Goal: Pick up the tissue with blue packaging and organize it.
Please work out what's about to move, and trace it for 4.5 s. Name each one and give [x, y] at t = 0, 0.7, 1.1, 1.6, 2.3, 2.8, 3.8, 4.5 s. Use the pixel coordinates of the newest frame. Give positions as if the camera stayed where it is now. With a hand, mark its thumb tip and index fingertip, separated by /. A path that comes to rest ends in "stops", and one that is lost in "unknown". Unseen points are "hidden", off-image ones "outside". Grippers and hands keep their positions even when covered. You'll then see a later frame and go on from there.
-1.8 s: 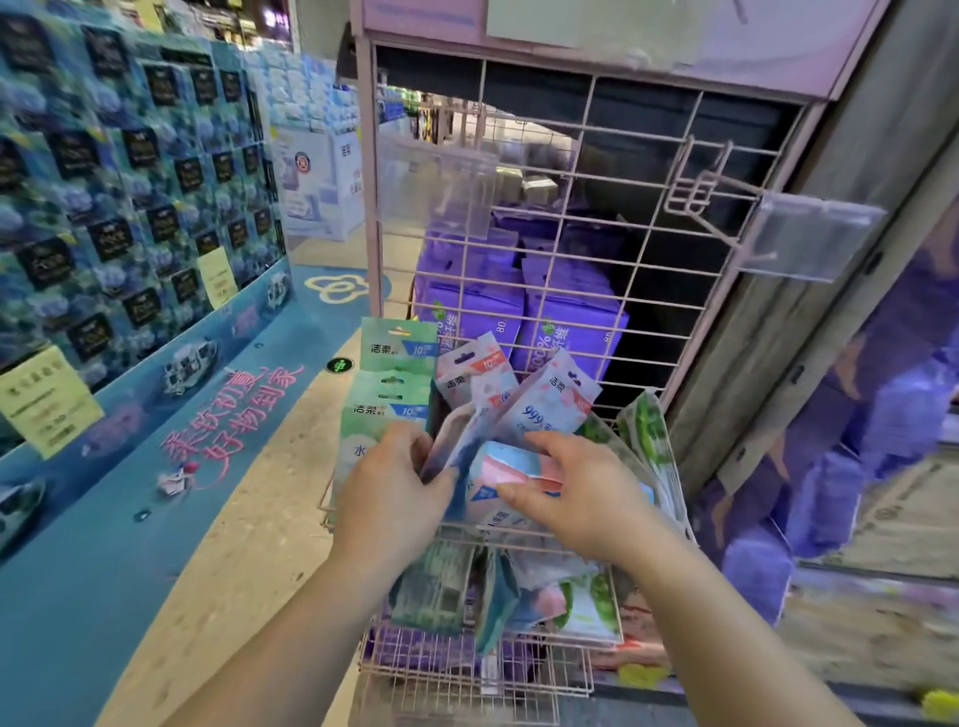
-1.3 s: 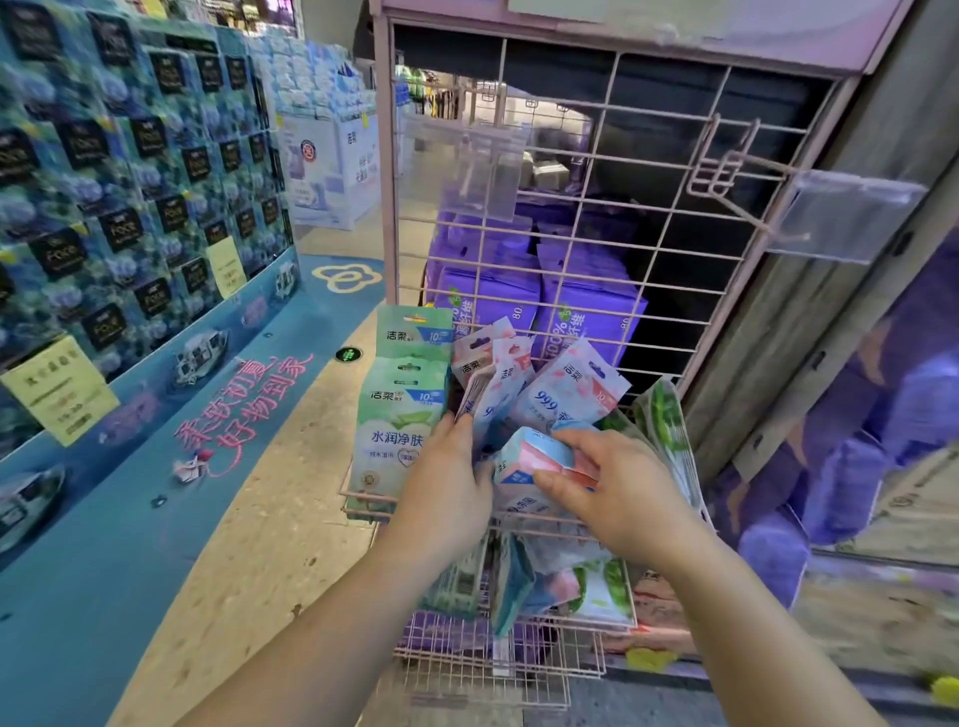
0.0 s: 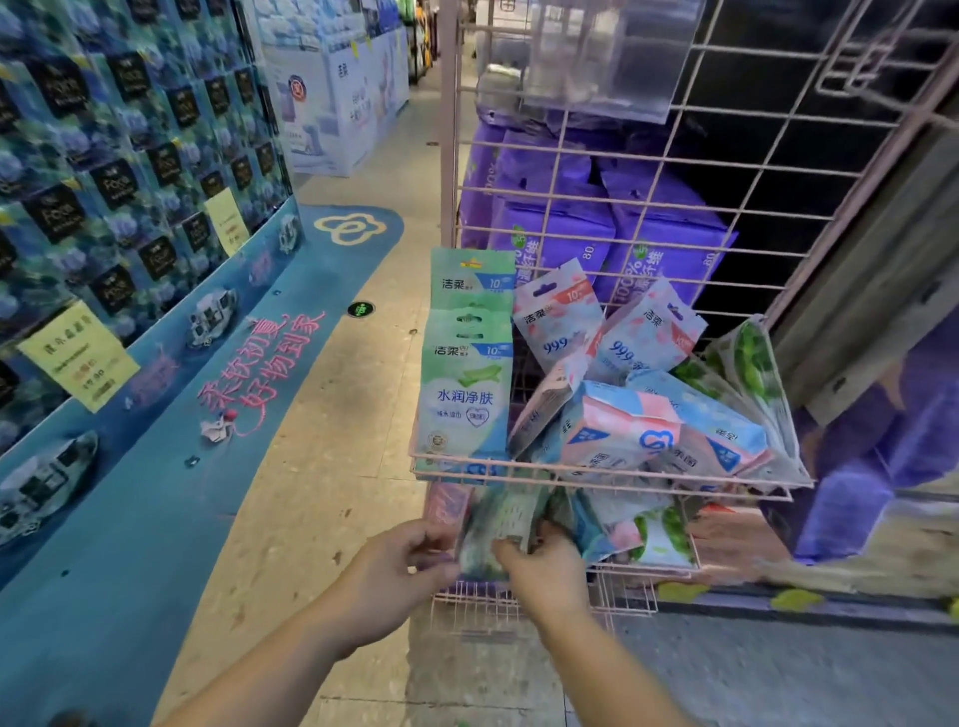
green and blue wipes pack: [499, 529] [471, 594] [412, 575] [469, 600] [488, 655] [438, 411] [462, 390] [473, 369]
green and blue wipes pack: [577, 525] [577, 525] [578, 526] [586, 582] [555, 649] [495, 357] [487, 313] [476, 313]
left hand: [457, 572]/[461, 543] [483, 591]/[487, 557] [420, 590]/[419, 535] [490, 604]/[479, 580] [498, 647]/[489, 600] [433, 412]/[438, 379] [457, 435]/[448, 367] [481, 432]/[467, 356]
right hand: [491, 540]/[508, 528] [491, 592]/[485, 579] [560, 541]/[577, 540] [587, 632]/[578, 610] [568, 699]/[525, 624] [471, 464]/[477, 406] [463, 438]/[507, 337] [465, 408]/[488, 342]

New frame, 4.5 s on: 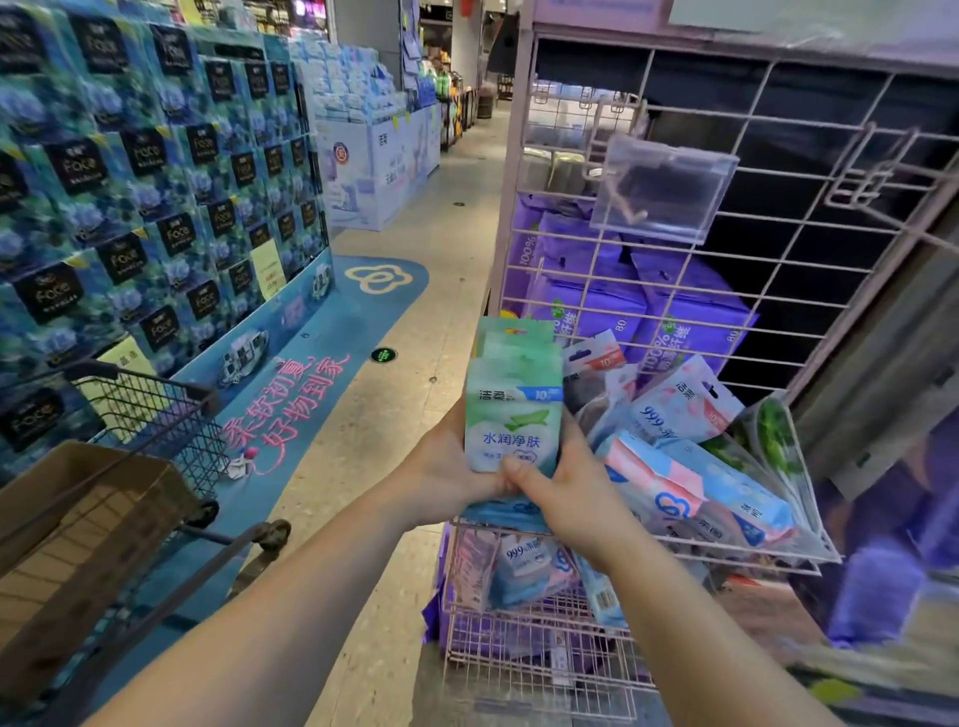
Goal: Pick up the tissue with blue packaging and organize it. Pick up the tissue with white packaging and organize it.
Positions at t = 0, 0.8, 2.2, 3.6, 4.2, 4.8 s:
green and blue wipes pack: [512, 427] [513, 443] [501, 464] stops
green and blue wipes pack: [517, 375] [514, 397] hidden hidden hidden hidden
pink and blue flat wipes pack: [472, 567] [472, 567] [477, 559] [746, 697] [636, 715] [577, 695]
white wipes pack with green leaves: [666, 577] [666, 577] [666, 577] [658, 670] [582, 656] [540, 627]
left hand: [519, 487]/[508, 415] [513, 463]/[497, 391] [487, 588]/[473, 577] [622, 662]/[630, 657] [646, 726]/[616, 680] [590, 721]/[559, 657]
right hand: [505, 464]/[528, 402] [510, 428]/[517, 386] [535, 649]/[530, 642] [744, 724]/[716, 686] [642, 679]/[628, 668] [685, 647]/[673, 633]

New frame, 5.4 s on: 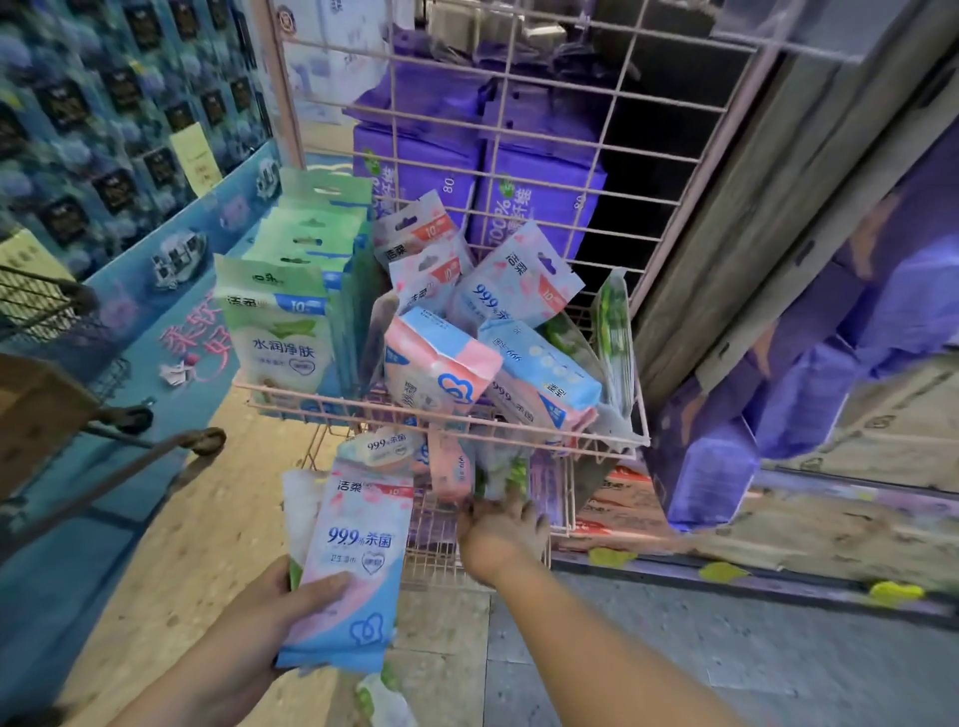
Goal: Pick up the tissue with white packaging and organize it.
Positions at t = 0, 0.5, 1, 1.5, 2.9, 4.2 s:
thick pink and blue wipes pack: [439, 364] [439, 364] [439, 364] [439, 364] [439, 364] [543, 283]
pink and blue flat wipes pack: [352, 567] [361, 558] [349, 564] [371, 554] [397, 361] [308, 370]
white wipes pack with green leaves: [303, 522] [317, 508] [305, 508] [328, 504] [301, 299] hidden
white wipes pack with green leaves: [505, 472] [505, 474] [505, 470] [513, 469] [550, 293] hidden
left hand: [359, 587]/[358, 552] [367, 570]/[372, 538] [353, 580]/[353, 547] [377, 574]/[376, 539] [408, 400]/[390, 352] [317, 421]/[326, 366]
right hand: [467, 509]/[480, 503] [500, 497]/[530, 493] [494, 487]/[541, 488] [498, 473]/[539, 454] [533, 335]/[545, 303] [546, 308]/[581, 245]

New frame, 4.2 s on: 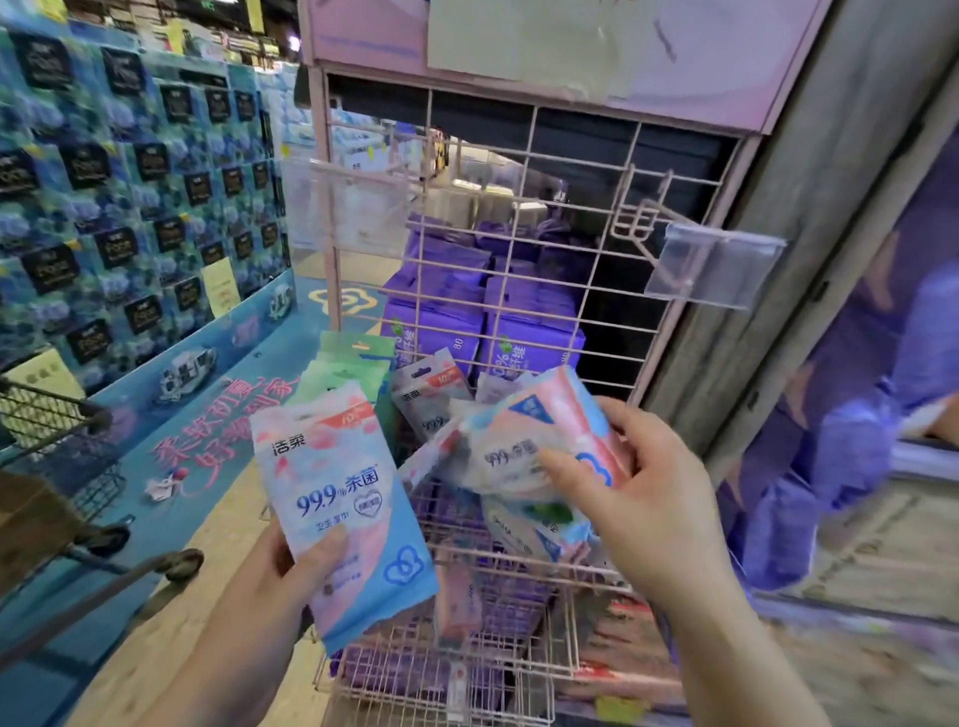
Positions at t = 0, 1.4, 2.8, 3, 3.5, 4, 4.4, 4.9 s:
thick pink and blue wipes pack: [539, 439] [517, 628] stops
thick blue wipes pack: [539, 528] [539, 528] [535, 504] [537, 498] [590, 590] [523, 624] [491, 601] [500, 595]
pink and blue flat wipes pack: [345, 513] [366, 494] [416, 444] [413, 443] [416, 467] [404, 485] [375, 495] [384, 499]
white wipes pack with green leaves: hidden [537, 412] [537, 412] [537, 412] [537, 412] [537, 412] [537, 412] [519, 516]
left hand: [357, 564]/[354, 505] [387, 541]/[377, 486] [428, 474]/[416, 451] [427, 473]/[415, 449] [415, 491]/[411, 456] [405, 510]/[402, 474] [387, 510]/[373, 484] [407, 518]/[384, 486]
right hand: [543, 463]/[568, 408] [548, 541]/[558, 550] [539, 505]/[564, 475] [539, 501]/[553, 463] [607, 575]/[605, 514] [547, 611]/[550, 616] [513, 607]/[506, 611] [519, 517]/[563, 460]

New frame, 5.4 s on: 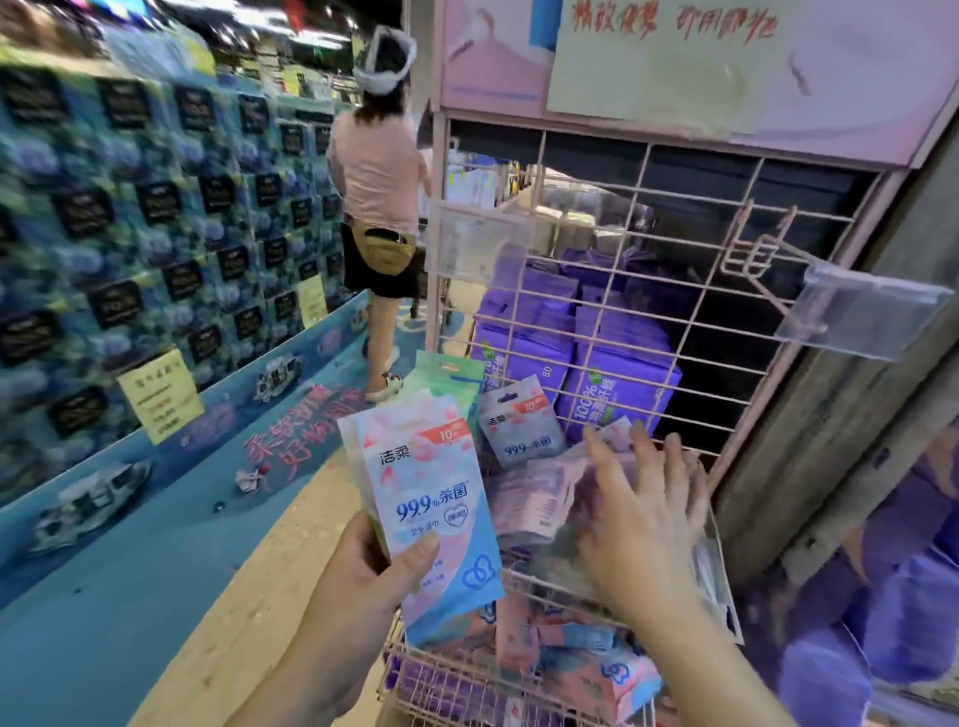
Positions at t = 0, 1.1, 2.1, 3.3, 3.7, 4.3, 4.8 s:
pink and blue flat wipes pack: [430, 517] [526, 501] hidden [359, 512] [362, 512] [359, 523] [379, 523]
pink and blue flat wipes pack: hidden hidden [590, 471] [535, 442] [521, 438] [510, 435] [518, 388]
pink and blue flat wipes pack: [521, 423] [521, 423] [521, 423] [498, 406] [494, 401] hidden hidden
pink and blue flat wipes pack: [536, 495] [586, 426] hidden hidden hidden hidden hidden
pink and blue flat wipes pack: hidden hidden [546, 514] [546, 514] [546, 514] [546, 514] [549, 538]
left hand: [437, 542]/[427, 505] [509, 518]/[497, 453] unknown
right hand: [584, 543]/[591, 438] [574, 429]/[575, 391] [639, 463]/[651, 490] [538, 457]/[567, 434] [522, 459]/[557, 438] [510, 454]/[527, 440] [592, 552]/[581, 512]

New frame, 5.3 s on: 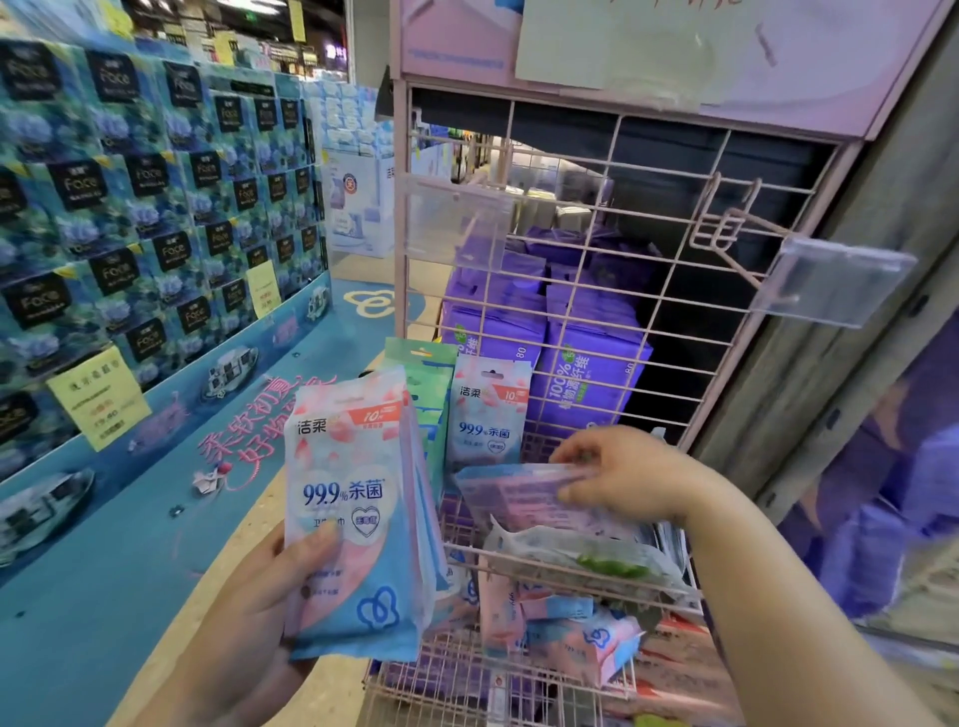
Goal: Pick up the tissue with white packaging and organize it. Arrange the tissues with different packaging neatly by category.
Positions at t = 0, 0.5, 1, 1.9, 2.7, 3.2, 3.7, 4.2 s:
pink and blue flat wipes pack: [349, 522] [376, 519] [333, 539] [472, 555] [500, 512] [531, 506] stops
white wipes pack with green leaves: [581, 556] [581, 556] [581, 556] [577, 525] [640, 552] [604, 511] [629, 495] [542, 565]
pink and blue flat wipes pack: [536, 498] [544, 466] [481, 445] [506, 410] stops
white wipes pack with green leaves: [662, 479] [662, 479] [662, 479] [662, 479] [662, 479] [662, 479] [681, 520] [647, 486]
left hand: [348, 583]/[385, 509] [366, 542]/[402, 524] [354, 546]/[383, 529] [462, 593]/[442, 501] [472, 547]/[468, 484] [552, 552]/[554, 533] [624, 515]/[603, 493] [542, 590]/[514, 546]
right hand: [556, 491]/[546, 454] [555, 427]/[553, 437] [519, 407]/[516, 403] [538, 490]/[543, 449] [477, 500]/[513, 423] [631, 528]/[649, 540] [682, 512]/[676, 527] [668, 506]/[662, 501]

